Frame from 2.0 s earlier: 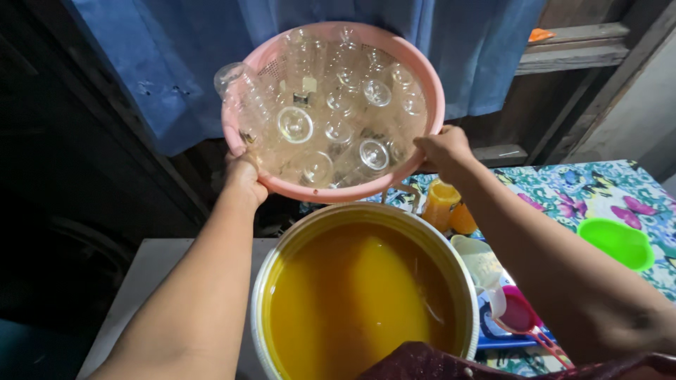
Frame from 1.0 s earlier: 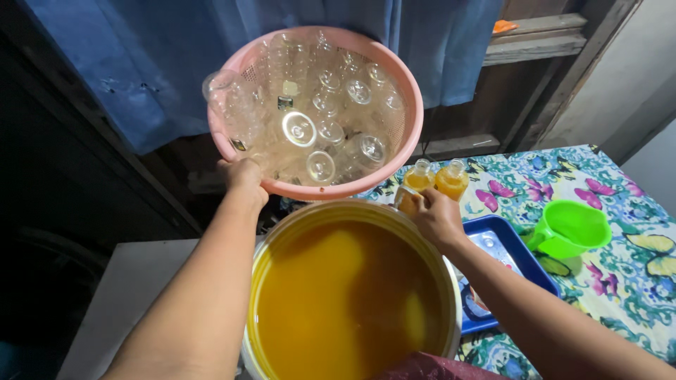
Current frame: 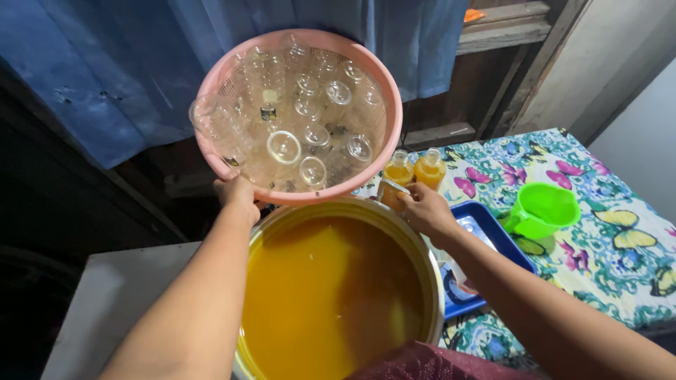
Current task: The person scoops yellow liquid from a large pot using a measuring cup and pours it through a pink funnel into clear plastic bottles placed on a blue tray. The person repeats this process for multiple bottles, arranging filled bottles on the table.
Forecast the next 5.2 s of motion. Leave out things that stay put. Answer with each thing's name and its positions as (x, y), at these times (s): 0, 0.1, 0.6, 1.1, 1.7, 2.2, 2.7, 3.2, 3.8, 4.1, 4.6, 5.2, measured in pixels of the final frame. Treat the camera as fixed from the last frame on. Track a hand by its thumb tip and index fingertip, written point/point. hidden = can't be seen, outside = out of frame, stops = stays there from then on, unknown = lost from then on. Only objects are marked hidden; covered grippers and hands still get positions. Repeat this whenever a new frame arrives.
large metal pot: (332, 298) (330, 299) (325, 304) (294, 310) stops
blue plastic tray: (474, 259) (474, 259) (474, 259) (474, 259) (474, 259) (474, 259) (474, 259) (446, 273) (462, 280) stops
bottle filled with yellow liquid: (396, 177) (396, 177) (396, 177) (396, 177) (396, 177) (396, 177) (396, 177) (396, 177) (396, 177) (396, 177) (397, 193) (398, 196)
bottle filled with yellow liquid: (428, 174) (428, 174) (428, 174) (428, 174) (428, 174) (428, 174) (428, 174) (428, 174) (428, 174) (428, 174) (472, 161) (461, 157)
left hand: (245, 171)/(231, 175) (244, 173)/(234, 172) (280, 193)/(261, 186) (282, 182)/(234, 177) (412, 120)/(378, 68) (443, 98)/(408, 39) (415, 163)/(386, 123) (418, 174)/(393, 135) (398, 183)/(389, 169) (403, 182)/(400, 168) (399, 173)/(392, 156) (401, 168)/(390, 172)
right hand: (401, 194)/(405, 192) (403, 196)/(409, 188) (405, 203)/(410, 189) (411, 159)/(423, 121) (431, 122)/(448, 70) (461, 90)/(481, 28) (477, 231)/(480, 233) (519, 305)/(518, 299) (510, 255)/(514, 256) (447, 191)/(444, 171) (433, 170)/(433, 146) (425, 177)/(419, 161)

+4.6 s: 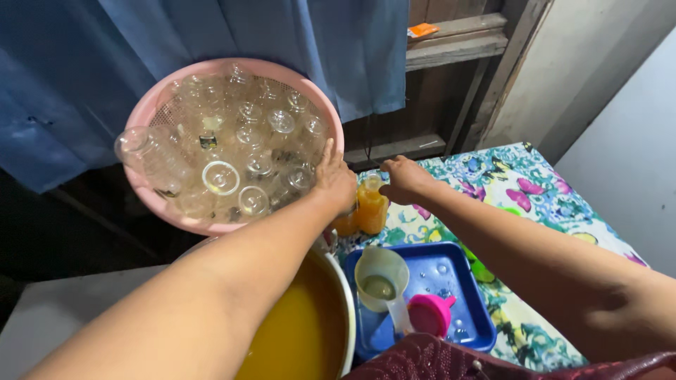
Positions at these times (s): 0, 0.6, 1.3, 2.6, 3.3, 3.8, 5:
blue plastic tray: (418, 300) (418, 300) (418, 300) (414, 300) (419, 308) (416, 322) (416, 322)
bottle filled with yellow liquid: (346, 214) (351, 216) (375, 222) stops
bottle filled with yellow liquid: (371, 207) (380, 202) (413, 200) (417, 219) stops
left hand: (347, 194)/(343, 176) (353, 188)/(343, 191) (375, 200)/(373, 201) (362, 275)/(360, 264) (350, 297)/(351, 284) (345, 297)/(345, 286) (247, 195)/(226, 144)
right hand: (382, 191)/(384, 167) (377, 196)/(372, 180) (409, 193)/(406, 178) (476, 305)/(479, 284) (484, 307)/(485, 296) (437, 303)/(437, 286) (343, 240)/(334, 223)

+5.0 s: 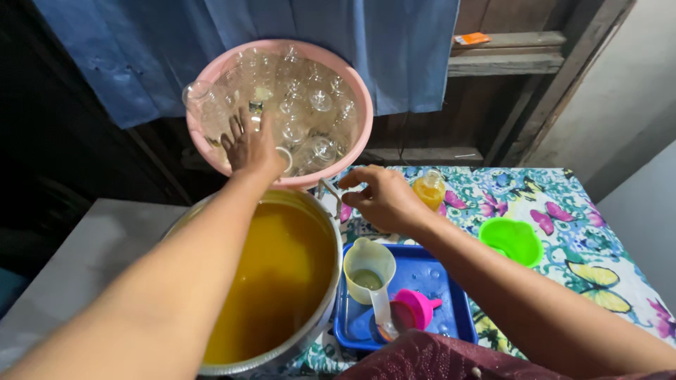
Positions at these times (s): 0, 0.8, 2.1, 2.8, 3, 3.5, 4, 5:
clear plastic bottle with black label: (210, 113) (338, 143) (363, 224) (426, 266) (426, 268) (419, 286) (407, 296) (407, 296)
translucent measuring cup: (369, 270) (369, 270) (369, 270) (369, 270) (369, 270) (369, 270) (365, 267) (377, 225)
pink funnel: (415, 309) (415, 309) (428, 292) (470, 198) (470, 205) (443, 241) (430, 243) (431, 260)
small red strainer: (398, 320) (398, 320) (425, 296) (477, 187) (478, 197) (449, 235) (436, 240) (434, 259)
left hand: (276, 154)/(267, 106) (302, 153)/(280, 140) (365, 224)/(350, 192) (432, 291)/(416, 235) (432, 291)/(419, 232) (410, 287)/(422, 241) (377, 306)/(367, 308) (371, 238)/(375, 243)
right hand: (347, 200)/(343, 186) (382, 151)/(370, 162) (440, 296)/(448, 276) (497, 178)/(484, 188) (499, 195)/(486, 203) (463, 236)/(460, 233) (461, 269)/(451, 230) (474, 270)/(461, 253)

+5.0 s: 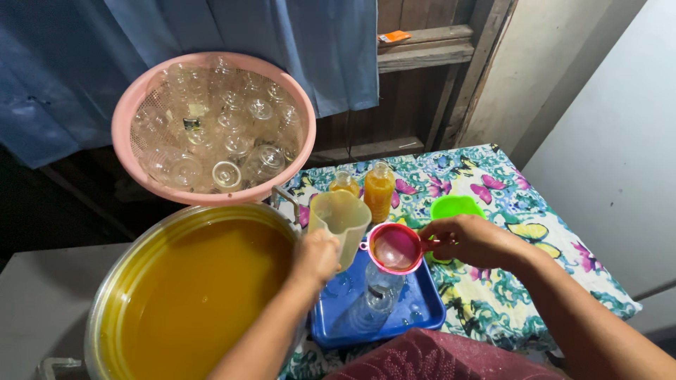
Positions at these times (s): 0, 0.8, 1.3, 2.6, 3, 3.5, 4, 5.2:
translucent measuring cup: (338, 225) (318, 239) (342, 236) (173, 304) (216, 291) (266, 247) (320, 249) (333, 245)
left hand: (335, 239)/(339, 243) (340, 203)/(330, 205) (383, 219)/(380, 208) (222, 278)/(218, 272) (228, 256)/(222, 267) (249, 211)/(250, 225) (323, 209)/(311, 215) (341, 206)/(333, 205)

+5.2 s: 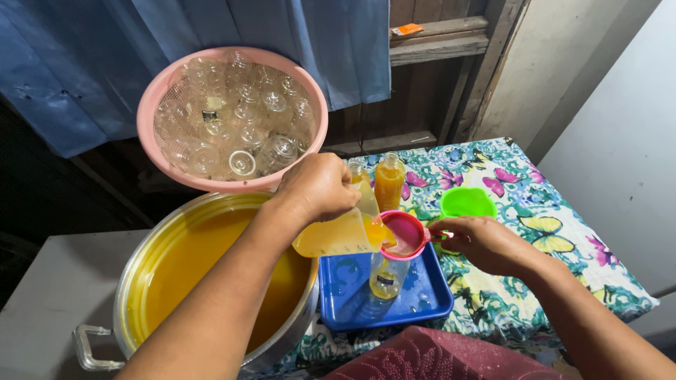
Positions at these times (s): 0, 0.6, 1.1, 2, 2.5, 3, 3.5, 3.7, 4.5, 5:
translucent measuring cup: (340, 224) (342, 222) (342, 221) (349, 219) (357, 218) (352, 210) (350, 210) (349, 211) (203, 275) (245, 275)
left hand: (350, 194)/(343, 193) (351, 194)/(345, 193) (352, 191)/(350, 190) (358, 190)/(353, 189) (369, 194)/(361, 187) (387, 201)/(384, 192) (390, 198)/(389, 193) (355, 187)/(348, 189) (231, 265)/(222, 266) (239, 256)/(232, 266)

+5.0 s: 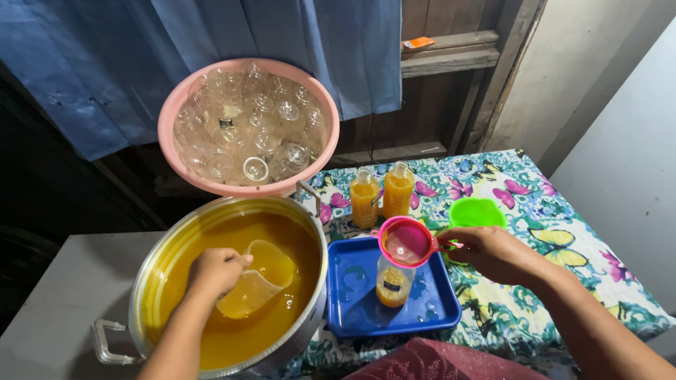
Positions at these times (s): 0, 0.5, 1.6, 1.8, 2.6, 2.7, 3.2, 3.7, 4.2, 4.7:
translucent measuring cup: (256, 279) (279, 240) (352, 226) (353, 227) (352, 226) (352, 226) (353, 223) (355, 222) (363, 223) (369, 223)
left hand: (250, 260)/(243, 270) (246, 219)/(248, 228) (365, 195)/(344, 198) (367, 195)/(348, 201) (369, 196)/(355, 198) (369, 196)/(356, 198) (370, 193)/(358, 192) (374, 191)/(362, 191) (378, 194)/(368, 195) (387, 192)/(377, 189)

